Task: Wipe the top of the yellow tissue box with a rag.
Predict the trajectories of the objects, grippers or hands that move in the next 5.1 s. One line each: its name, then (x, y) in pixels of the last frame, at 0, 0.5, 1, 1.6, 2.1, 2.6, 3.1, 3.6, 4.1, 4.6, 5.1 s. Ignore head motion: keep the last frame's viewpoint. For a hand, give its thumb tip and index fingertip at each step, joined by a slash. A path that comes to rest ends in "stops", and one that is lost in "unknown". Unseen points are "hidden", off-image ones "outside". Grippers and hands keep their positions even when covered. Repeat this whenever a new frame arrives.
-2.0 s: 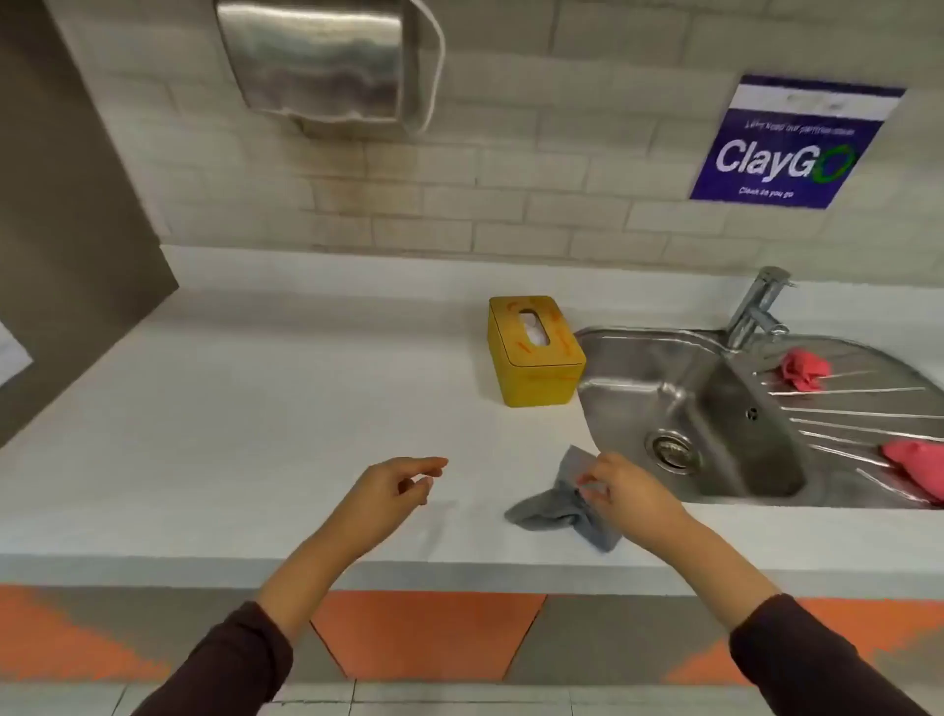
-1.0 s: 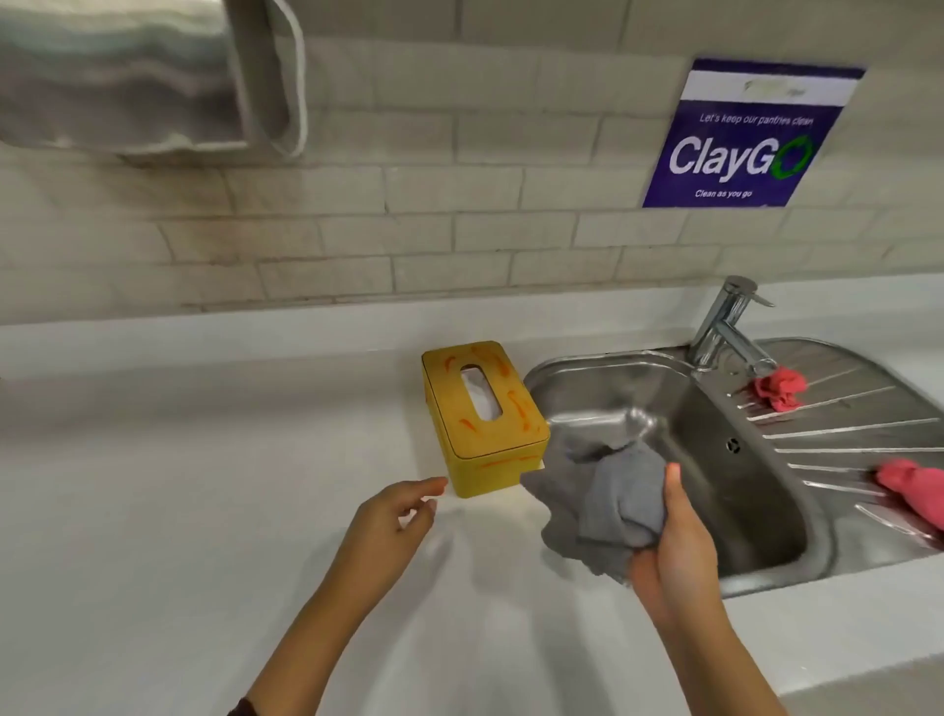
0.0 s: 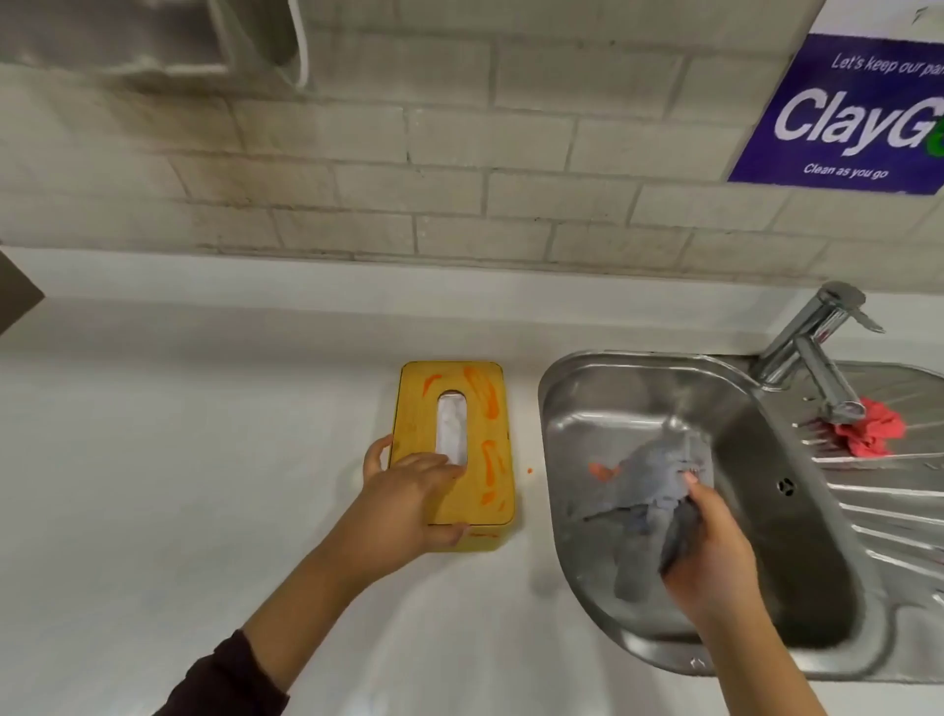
yellow tissue box: (453, 455) (436, 481) stops
gray rag: (649, 502) (513, 471) (481, 481) (470, 488) (479, 519) (469, 529) (476, 531) (481, 529) (431, 506) (407, 516) (464, 501)
left hand: (474, 524)/(467, 462) (462, 562)/(455, 492) (458, 559)/(447, 496) (460, 559)/(447, 492) (459, 557)/(448, 489) (459, 561)/(448, 491) (461, 562)/(448, 479) (429, 554)/(366, 469) (421, 549)/(363, 470) stops
right hand: (670, 473)/(618, 457) (517, 483)/(514, 438) (496, 489)/(469, 484) (477, 496)/(463, 498) (501, 520)/(467, 520) (482, 538)/(466, 531) (493, 533)/(475, 545) (503, 538)/(481, 542) (441, 511)/(427, 500) (415, 523)/(404, 524) (476, 503)/(453, 506)

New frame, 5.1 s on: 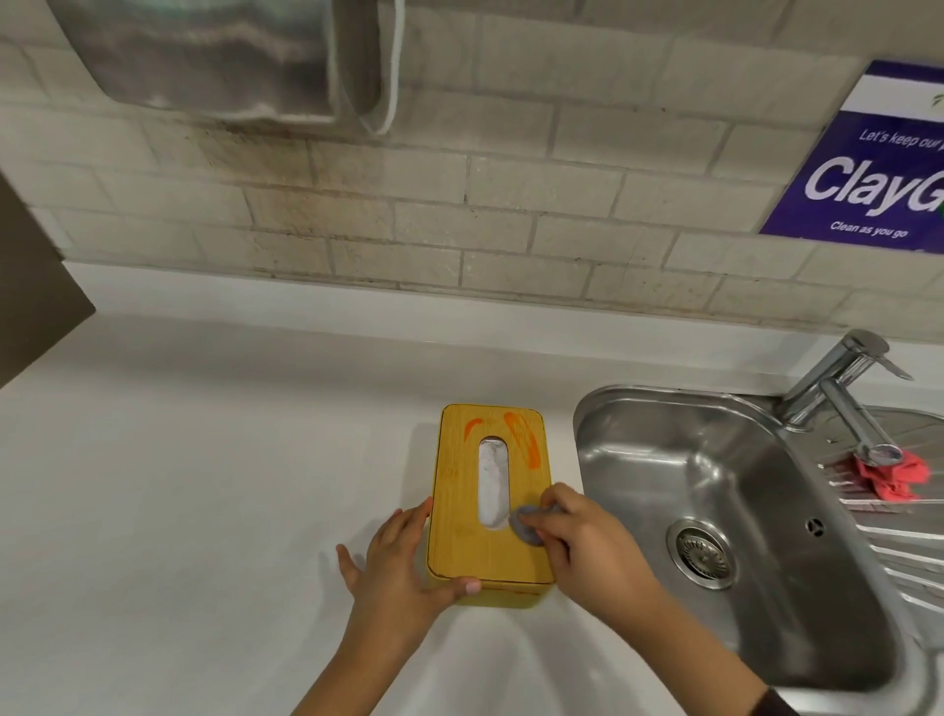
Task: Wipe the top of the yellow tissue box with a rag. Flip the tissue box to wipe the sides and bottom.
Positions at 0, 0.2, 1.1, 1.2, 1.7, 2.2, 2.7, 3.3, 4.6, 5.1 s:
gray rag: (529, 524) (519, 536) (507, 429) (519, 433) (526, 431) (527, 438) (540, 454) (497, 417) (507, 495) (611, 517)
left hand: (481, 569)/(423, 486) (482, 570)/(429, 484) (537, 588)/(515, 554) (534, 585)/(516, 555) (530, 634)/(518, 558) (533, 567)/(524, 499) (533, 565)/(525, 496) (541, 672)/(524, 578) (551, 613)/(503, 527) (538, 594)/(502, 541)
right hand: (541, 527)/(519, 528) (534, 549)/(510, 548) (524, 426)/(504, 422) (537, 430)/(516, 429) (546, 421)/(526, 427) (543, 424)/(521, 429) (563, 445)/(535, 450) (506, 418)/(493, 411) (486, 455)/(489, 474) (625, 467)/(617, 493)

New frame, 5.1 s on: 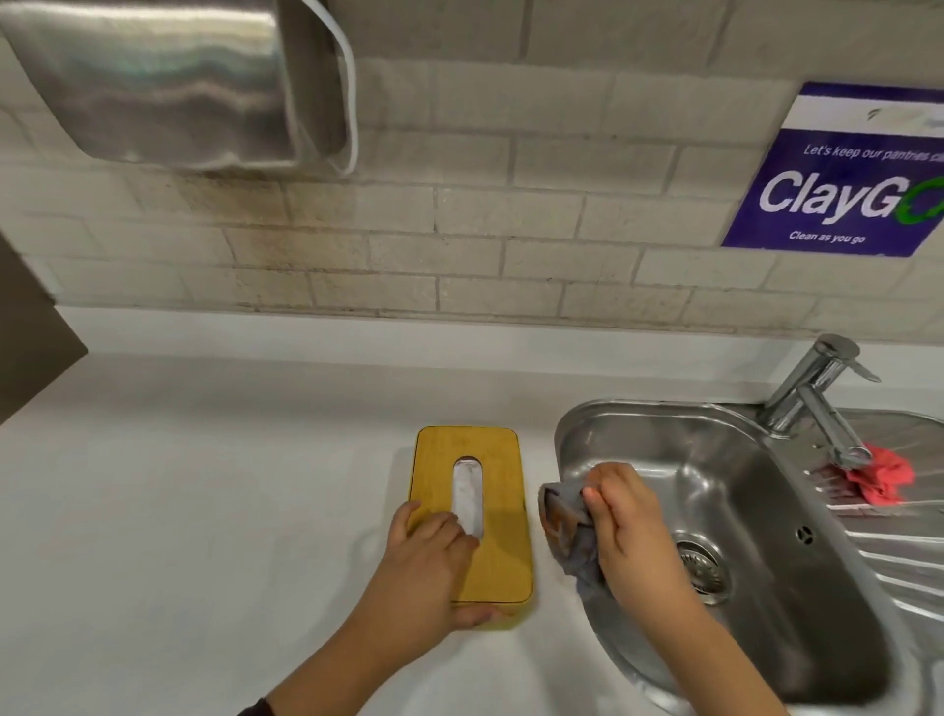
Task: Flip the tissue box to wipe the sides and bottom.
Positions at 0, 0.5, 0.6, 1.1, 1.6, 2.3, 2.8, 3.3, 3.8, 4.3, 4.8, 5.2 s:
yellow tissue box: (469, 524) (450, 543) (444, 551) (439, 537) (428, 526) (410, 509) (402, 520) (409, 522) (430, 514) (440, 503) (435, 541) (421, 556)
gray rag: (574, 534) (610, 586) (604, 594) (538, 491) (510, 487) (472, 460) (463, 459) (453, 451) (483, 453) (500, 494) (528, 525) (510, 569)
left hand: (507, 617)/(475, 565) (489, 507)/(437, 517) (468, 484)/(435, 503) (456, 468)/(445, 498) (434, 450)/(447, 482) (413, 444)/(439, 459) (411, 420)/(446, 468) (404, 419)/(454, 464) (420, 423)/(466, 480) (449, 459)/(456, 470) (406, 537)/(419, 516) (398, 526)/(411, 534)
right hand: (586, 484)/(579, 510) (598, 605)/(595, 550) (616, 631)/(595, 557) (533, 476)/(532, 449) (515, 470)/(518, 430) (465, 488)/(440, 445) (445, 462)/(439, 417) (448, 451)/(432, 418) (483, 452)/(475, 413) (508, 502)/(481, 496) (545, 498)/(506, 485) (521, 538)/(495, 524)

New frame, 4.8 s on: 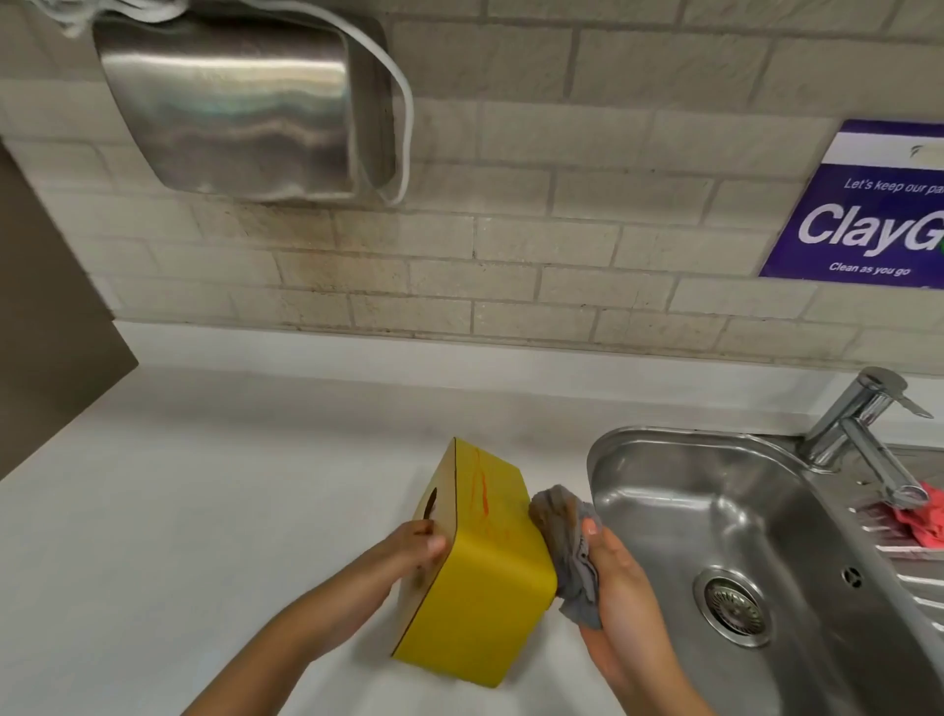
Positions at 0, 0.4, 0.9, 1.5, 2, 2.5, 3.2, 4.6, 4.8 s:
yellow tissue box: (476, 562) (460, 578) (457, 593) (453, 595) (458, 594) (468, 592) (472, 591) (465, 590) (464, 592)
gray rag: (566, 551) (546, 595) (517, 502) (472, 531) (475, 538) (480, 558) (495, 598) (496, 672) (554, 635)
left hand: (452, 557)/(458, 537) (438, 546)/(450, 555) (426, 554)/(428, 522) (419, 555)/(432, 530) (423, 546)/(445, 526) (433, 546)/(447, 527) (427, 545)/(446, 518) (417, 549)/(439, 528) (442, 550)/(445, 520)
right hand: (583, 523)/(544, 509) (558, 564)/(530, 548) (519, 488)/(501, 479) (458, 543)/(438, 517) (466, 536)/(441, 539) (473, 546)/(442, 549) (495, 583)/(470, 568) (523, 667)/(478, 632) (557, 618)/(532, 610)

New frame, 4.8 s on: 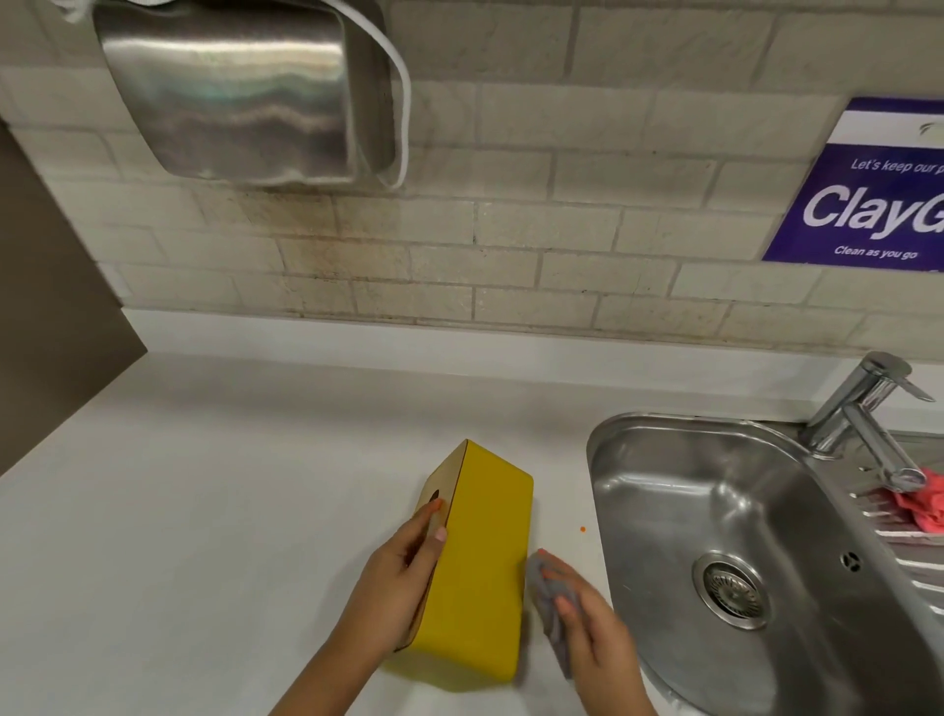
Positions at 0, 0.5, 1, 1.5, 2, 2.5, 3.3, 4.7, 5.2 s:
yellow tissue box: (463, 565) (466, 567) (499, 535) (478, 555) (488, 566) (497, 560) (493, 565) (500, 557) (474, 549)
gray rag: (550, 608) (580, 591) (607, 571) (569, 496) (490, 478) (519, 477) (492, 503) (561, 513) (596, 539)
left hand: (442, 525)/(445, 498) (499, 466)/(452, 441) (479, 525)/(452, 438) (412, 587)/(439, 503) (441, 565)/(455, 501) (445, 568)/(453, 493) (452, 541)/(471, 490) (459, 557)/(463, 492) (465, 479)/(438, 451)
right hand: (554, 592)/(529, 583) (599, 559)/(579, 545) (629, 543)/(607, 532) (575, 462)/(552, 461) (491, 444)/(475, 457) (519, 470)/(495, 446) (484, 486)/(460, 483) (560, 514)/(537, 500) (619, 504)/(593, 488)

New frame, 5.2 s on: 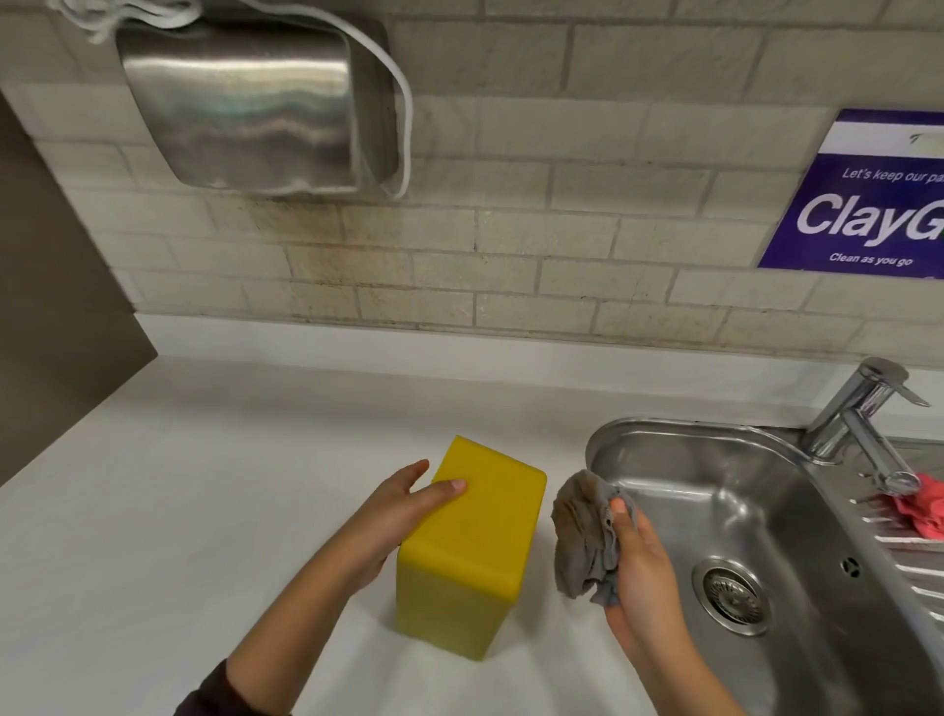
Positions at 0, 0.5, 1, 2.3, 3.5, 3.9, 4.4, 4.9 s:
yellow tissue box: (469, 546) (499, 564) (481, 581) (487, 584) (485, 574) stops
gray rag: (588, 537) (610, 548) (589, 561) (504, 539) (489, 603) (523, 537) (518, 613) (629, 614)
left hand: (460, 478)/(435, 452) (481, 629)/(446, 508) (440, 550)/(443, 521) (447, 586)/(456, 535) (437, 578)/(456, 530) (446, 577)/(459, 532) (440, 577)/(456, 527) (470, 514)/(460, 505)
right hand: (611, 503)/(586, 488) (634, 511)/(609, 505) (604, 525)/(584, 520) (485, 545)/(460, 529) (464, 623)/(434, 601) (532, 548)/(508, 525) (516, 625)/(490, 599) (655, 571)/(622, 555)

